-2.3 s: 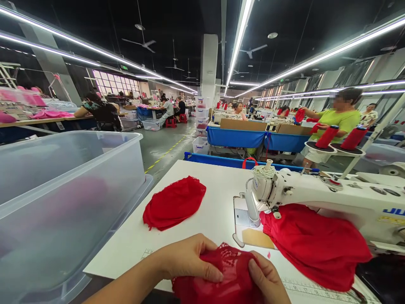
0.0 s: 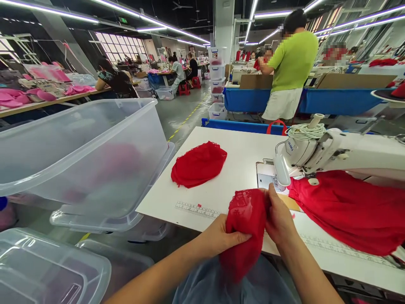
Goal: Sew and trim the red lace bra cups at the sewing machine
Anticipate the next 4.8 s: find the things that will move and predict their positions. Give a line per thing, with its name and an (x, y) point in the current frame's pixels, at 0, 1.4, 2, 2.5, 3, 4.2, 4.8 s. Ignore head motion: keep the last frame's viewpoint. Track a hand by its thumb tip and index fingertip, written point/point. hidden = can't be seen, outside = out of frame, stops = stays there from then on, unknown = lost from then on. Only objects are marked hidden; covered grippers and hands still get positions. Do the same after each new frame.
red lace bra cup: (244, 228) (246, 210) (249, 216) (247, 208) (255, 218) (254, 217) (259, 215)
left hand: (254, 236)/(253, 234) (241, 184)/(235, 187) (240, 179)/(236, 185) (241, 178)/(235, 187) (246, 176)/(242, 186) (248, 181)/(244, 189) (257, 192)/(253, 201)
right hand: (265, 185)/(257, 195) (255, 225)/(258, 242) (252, 239)/(255, 259) (251, 226)/(249, 220) (247, 241)/(245, 233) (251, 237)/(251, 242) (257, 209)/(255, 199)

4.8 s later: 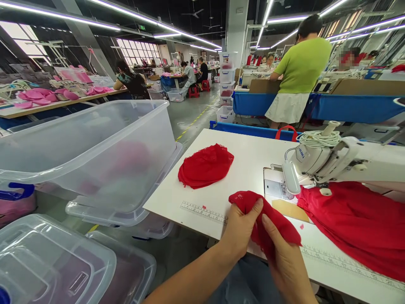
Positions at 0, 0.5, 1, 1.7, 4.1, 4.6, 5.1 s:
red lace bra cup: (266, 221) (261, 226) (267, 224) (264, 237) (268, 238) (252, 228) (265, 231)
left hand: (264, 198)/(260, 207) (249, 183)/(245, 193) (253, 184)/(252, 196) (254, 184)/(248, 200) (261, 194)/(255, 200) (251, 184)/(240, 196) (243, 178)/(240, 190)
right hand: (264, 215)/(262, 205) (256, 231)/(254, 225) (271, 224)/(265, 221) (259, 253)/(264, 232) unknown

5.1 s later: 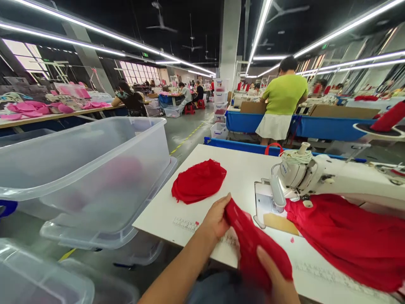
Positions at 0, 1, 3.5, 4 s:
red lace bra cup: (256, 245) (259, 232) (264, 253) (259, 240)
left hand: (235, 192)/(233, 204) (251, 212)/(254, 214) (252, 208)/(249, 220) (264, 222)/(258, 237)
right hand: (262, 240)/(256, 232) (266, 236)/(263, 227) (257, 268)/(263, 241) (259, 239)/(254, 229)

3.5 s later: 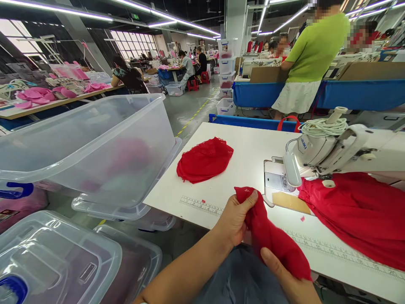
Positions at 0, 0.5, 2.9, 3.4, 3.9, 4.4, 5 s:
red lace bra cup: (271, 233) (267, 221) (323, 259) (290, 221) (294, 218) stops
left hand: (260, 189)/(256, 200) (273, 204)/(265, 218) (260, 222)/(278, 214) (289, 186)/(282, 197) (296, 199)/(286, 199) (295, 191)/(286, 196) (294, 191)/(286, 194)
right hand: (263, 245)/(270, 219) (266, 220)/(261, 209) (375, 285)/(353, 256) (306, 220)/(296, 213) (300, 202)/(296, 202) stops

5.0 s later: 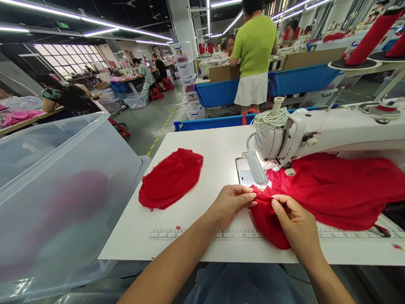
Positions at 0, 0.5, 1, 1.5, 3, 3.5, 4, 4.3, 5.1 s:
red lace bra cup: (269, 219) (269, 218) (265, 218) (266, 219) (270, 212) (244, 222) (265, 221) (269, 219) (274, 221)
left hand: (262, 195)/(257, 197) (263, 197)/(257, 195) (266, 199)/(261, 200) (263, 196)/(256, 198) (240, 177)/(243, 183) (221, 170)/(219, 180) (236, 179)/(238, 184) (238, 182)/(241, 185) (257, 194)/(256, 190)
right hand: (273, 201)/(270, 202) (273, 200)/(269, 199) (262, 197)/(260, 199) (271, 193)/(269, 197) (285, 221)/(281, 214) unknown

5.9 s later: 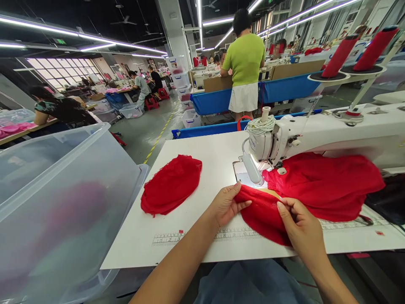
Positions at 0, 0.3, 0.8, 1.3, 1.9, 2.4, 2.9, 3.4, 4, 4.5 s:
red lace bra cup: (265, 215) (264, 215) (264, 213) (261, 233) (258, 233) (258, 234) (258, 234) (258, 232) (258, 236) (258, 241)
dark thread snips: (365, 220) (365, 220) (365, 220) (365, 220) (365, 220) (340, 223) (315, 225) (264, 194) (269, 201) (285, 195)
left hand: (244, 181)/(247, 189) (254, 192)/(250, 190) (246, 182)/(243, 189) (254, 193)/(253, 193) (253, 187)/(250, 195) (257, 196)/(252, 195) (256, 195)/(254, 197) (256, 193)/(257, 196) (265, 206)/(266, 201) (267, 208)/(264, 214)
right hand: (278, 203)/(277, 205) (278, 203)/(278, 206) (282, 204)/(283, 210) (276, 213)/(275, 205) (283, 212)/(277, 216) unknown

